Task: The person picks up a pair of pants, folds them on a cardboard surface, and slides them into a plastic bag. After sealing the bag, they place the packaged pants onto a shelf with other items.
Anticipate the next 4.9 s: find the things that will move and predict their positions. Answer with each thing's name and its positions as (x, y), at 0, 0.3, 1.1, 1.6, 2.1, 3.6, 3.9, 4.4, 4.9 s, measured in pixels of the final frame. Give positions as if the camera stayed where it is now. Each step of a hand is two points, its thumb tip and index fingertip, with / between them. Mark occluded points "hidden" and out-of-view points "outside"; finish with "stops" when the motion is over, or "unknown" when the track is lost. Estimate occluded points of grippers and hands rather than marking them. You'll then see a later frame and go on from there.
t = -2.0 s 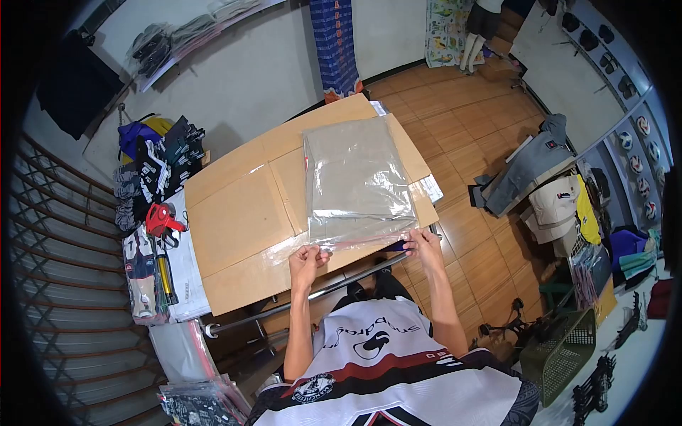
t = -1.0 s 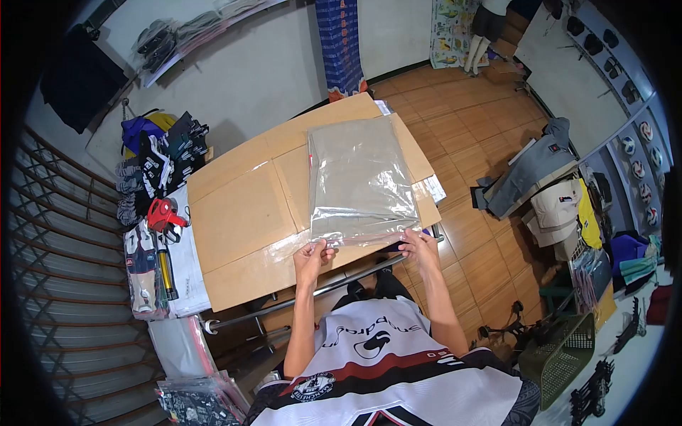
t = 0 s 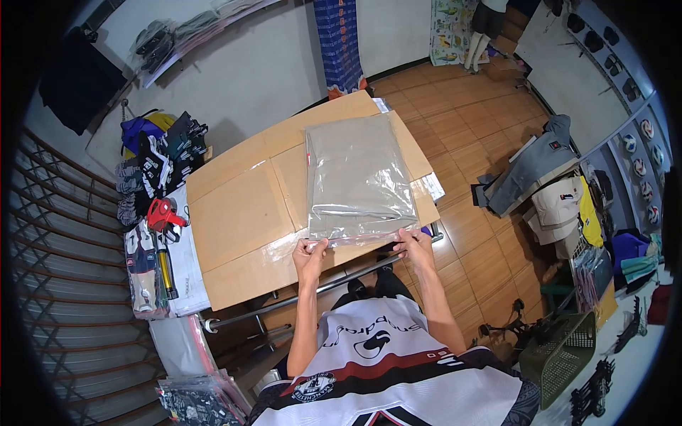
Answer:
left hand: (325, 238)/(316, 244) (329, 239)/(311, 238) (331, 239)/(305, 231) (335, 240)/(307, 228) (339, 241)/(311, 223) (351, 241)/(325, 220) (353, 240)/(325, 219) (356, 240)/(329, 220) (329, 242)/(299, 230)
right hand: (400, 228)/(398, 235) (398, 230)/(394, 236) (394, 232)/(390, 236) (390, 233)/(386, 238) (388, 234)/(384, 239) (383, 236)/(380, 240) (383, 235)/(380, 240) (383, 236)/(381, 240) (403, 233)/(401, 236)

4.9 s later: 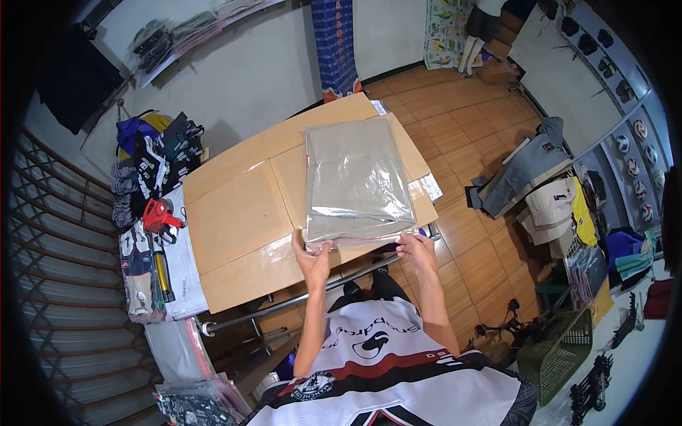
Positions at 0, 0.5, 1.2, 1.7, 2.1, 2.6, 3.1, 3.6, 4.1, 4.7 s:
khaki pants in clear plastic bag: (357, 181) (362, 183) (379, 197) (498, 203) (519, 185) (490, 106) (423, 62) (367, 20) outside outside
left hand: (329, 242)/(299, 230) (291, 245)/(278, 239) (338, 207)/(327, 207) (475, 195)/(469, 188) (501, 171)/(497, 167) (475, 94)/(471, 94) (408, 60)/(404, 59) (356, 25)/(353, 24) (293, 3)/(292, 1) (228, 3)/(225, 6)
right hand: (403, 232)/(400, 236) (424, 227)/(420, 232) (417, 203)/(419, 191) (524, 208)/(521, 196) (541, 188)/(539, 186) (509, 111)/(508, 109) (440, 61)/(437, 59) (379, 14)/(375, 15) outside outside

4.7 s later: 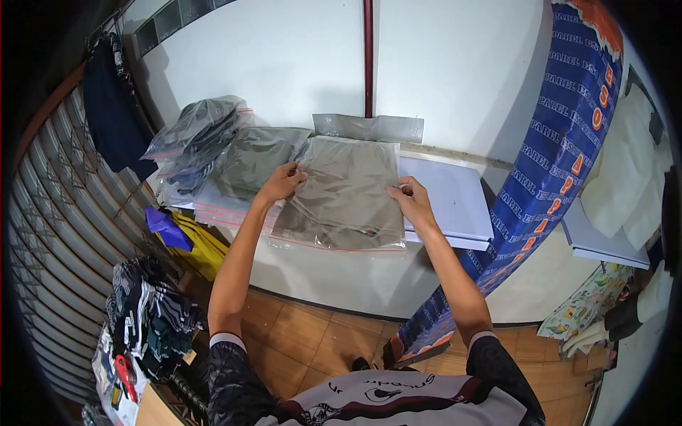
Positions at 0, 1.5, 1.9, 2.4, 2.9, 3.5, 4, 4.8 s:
khaki pants in clear plastic bag: (345, 192) (325, 188) stops
left hand: (306, 176)/(303, 172) outside outside outside outside outside outside unknown
right hand: (390, 189)/(392, 185) (431, 360)/(431, 362) (449, 377)/(451, 378) (419, 414)/(422, 416) outside outside unknown

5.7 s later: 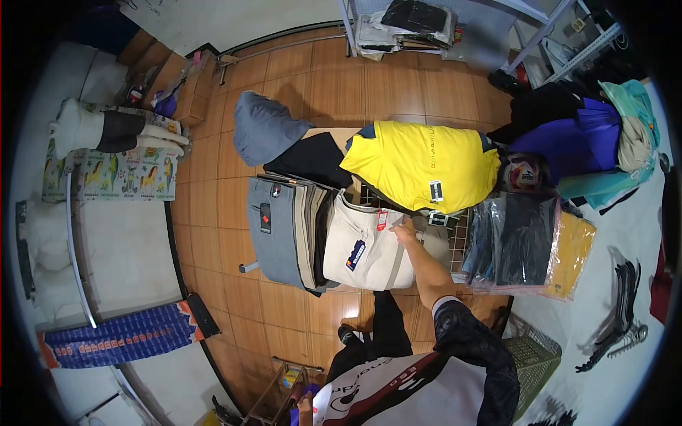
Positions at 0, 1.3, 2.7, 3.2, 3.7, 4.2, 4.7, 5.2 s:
cream pants with tags: (368, 247) (340, 264) outside outside outside outside outside outside
left hand: (307, 386)/(309, 385) (306, 382)/(308, 380) outside outside outside outside outside outside
right hand: (388, 229)/(400, 217) (355, 298)/(359, 286) outside outside outside outside outside outside

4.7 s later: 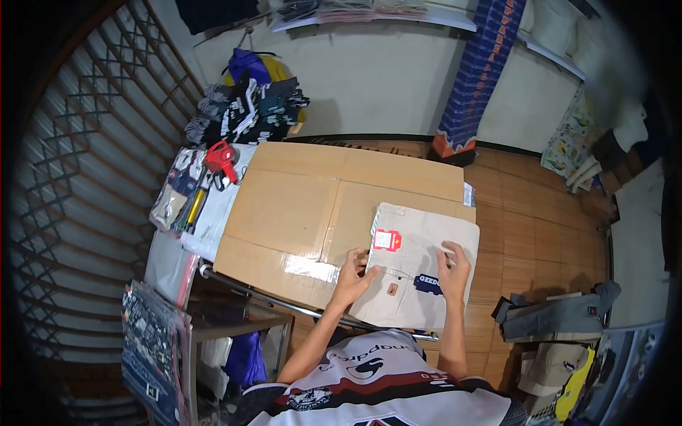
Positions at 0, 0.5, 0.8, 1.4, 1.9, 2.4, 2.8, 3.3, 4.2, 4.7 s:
cream pants with tags: (419, 266) (396, 260) (356, 252) (329, 241) (324, 238) (330, 237) (330, 237) (312, 230) (267, 252) (280, 223)
cardboard folding board: (341, 224) (341, 224) (341, 224) (341, 224) (341, 224) (341, 224) (350, 229) (341, 219) (331, 212) (355, 223)
left hand: (377, 268)/(363, 251) (343, 235)/(342, 225) (282, 222)/(280, 215) (253, 218)/(251, 212) (254, 217)/(251, 210) (254, 217)/(252, 212) (252, 217)/(249, 212) (234, 241)/(233, 237) (231, 257)/(228, 247) (259, 249)/(252, 235)
right hand: (440, 252)/(444, 245) (430, 274)/(436, 268) (408, 274)/(420, 263) unknown

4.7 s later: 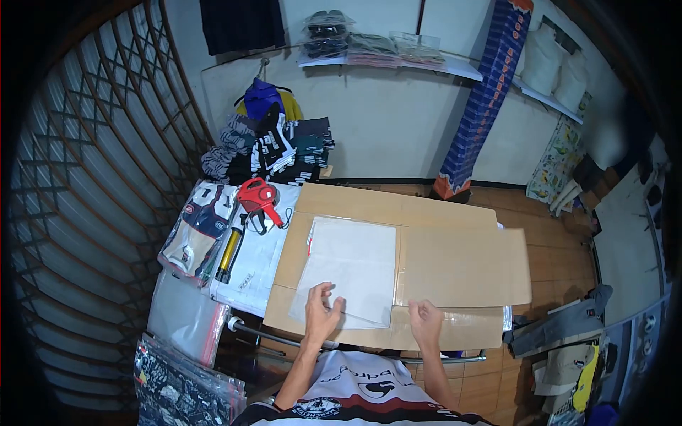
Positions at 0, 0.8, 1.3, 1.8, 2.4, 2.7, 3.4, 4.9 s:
cream pants with tags: (347, 271) (344, 270) (351, 252) (361, 257) stops
left hand: (341, 299)/(330, 284) (359, 295)/(326, 273) (376, 252)/(347, 227) (387, 266)/(370, 234) (369, 264)/(354, 243) (260, 298)/(253, 295) (216, 326)/(211, 324) (195, 333)/(193, 331)
right hand: (412, 303)/(414, 310) (378, 254)/(373, 238) (394, 280)/(400, 267) (417, 298)/(421, 286) (417, 301)/(423, 290) (382, 284)/(387, 267) (364, 276)/(374, 257) (365, 276)/(374, 257)

